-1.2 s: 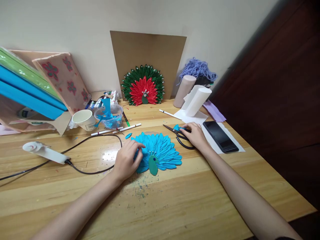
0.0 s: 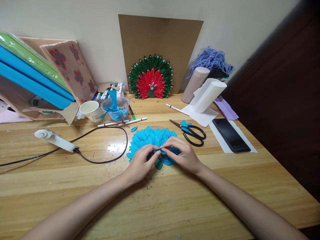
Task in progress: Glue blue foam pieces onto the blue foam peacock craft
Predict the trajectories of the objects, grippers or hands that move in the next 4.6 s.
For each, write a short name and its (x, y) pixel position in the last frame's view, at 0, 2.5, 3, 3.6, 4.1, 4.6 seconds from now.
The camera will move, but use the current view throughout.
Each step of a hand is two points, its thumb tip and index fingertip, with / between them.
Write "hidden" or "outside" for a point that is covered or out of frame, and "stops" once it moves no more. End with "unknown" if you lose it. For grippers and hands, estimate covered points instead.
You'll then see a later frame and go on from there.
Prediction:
small blue foam feather: (161, 150) hidden hidden (162, 132) stops
blue foam peacock craft: (155, 145) (159, 138) (157, 132) stops
left hand: (161, 152)/(162, 155) (162, 148)/(161, 139) (160, 129)/(161, 133) (162, 130)/(160, 139) (162, 132)/(162, 138) (161, 133)/(160, 136)

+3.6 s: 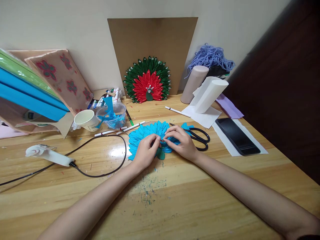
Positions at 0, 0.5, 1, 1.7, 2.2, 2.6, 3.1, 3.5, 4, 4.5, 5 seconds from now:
right hand: (166, 140)/(164, 140) (165, 140)/(167, 140) (165, 141)/(167, 139) (165, 139)/(171, 134) (165, 142)/(163, 141) (167, 139)/(165, 139) (167, 141)/(164, 141) (167, 141)/(164, 143) (167, 144)/(163, 144) (166, 142)/(168, 142) (167, 140)/(168, 141)

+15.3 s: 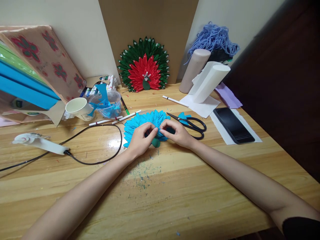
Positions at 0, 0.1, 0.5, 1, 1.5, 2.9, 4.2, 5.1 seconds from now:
white hot glue gun: (39, 143) (39, 143) (39, 143) (39, 143) (39, 143) (39, 143) (36, 155) (47, 171)
small blue foam feather: (158, 129) (158, 128) (156, 127) (157, 127) (157, 127) (156, 129) (34, 172) (38, 171)
left hand: (158, 128)/(156, 135) (157, 128)/(155, 135) (154, 125)/(153, 133) (154, 126)/(153, 134) (154, 126)/(153, 134) (151, 126)/(150, 134) (22, 176)/(36, 177) (28, 174)/(42, 172)
right hand: (161, 131)/(161, 132) (160, 131)/(161, 128) (161, 132)/(163, 131) (162, 129)/(162, 128) (162, 127)/(162, 128) (161, 129)/(161, 131) (45, 162)/(57, 161) (57, 174)/(64, 175)

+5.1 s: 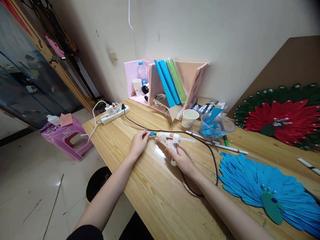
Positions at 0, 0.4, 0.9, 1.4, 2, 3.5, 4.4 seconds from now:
white hot glue gun: (170, 141) (170, 142) (170, 141) (171, 141) (172, 140) (161, 124) (178, 127)
small blue foam feather: (153, 134) (153, 134) (153, 134) (153, 134) (153, 134) (148, 126) (288, 197)
left hand: (150, 133)/(152, 136) (150, 133)/(151, 136) (150, 133)/(151, 136) (150, 133)/(151, 136) (151, 133)/(151, 137) (144, 127)/(144, 133) (283, 192)/(270, 199)
right hand: (167, 146)/(164, 149) (168, 146)/(164, 146) (168, 145)/(164, 146) (169, 145)/(167, 149) (169, 145)/(169, 151) (157, 127)/(157, 128) outside/(310, 208)

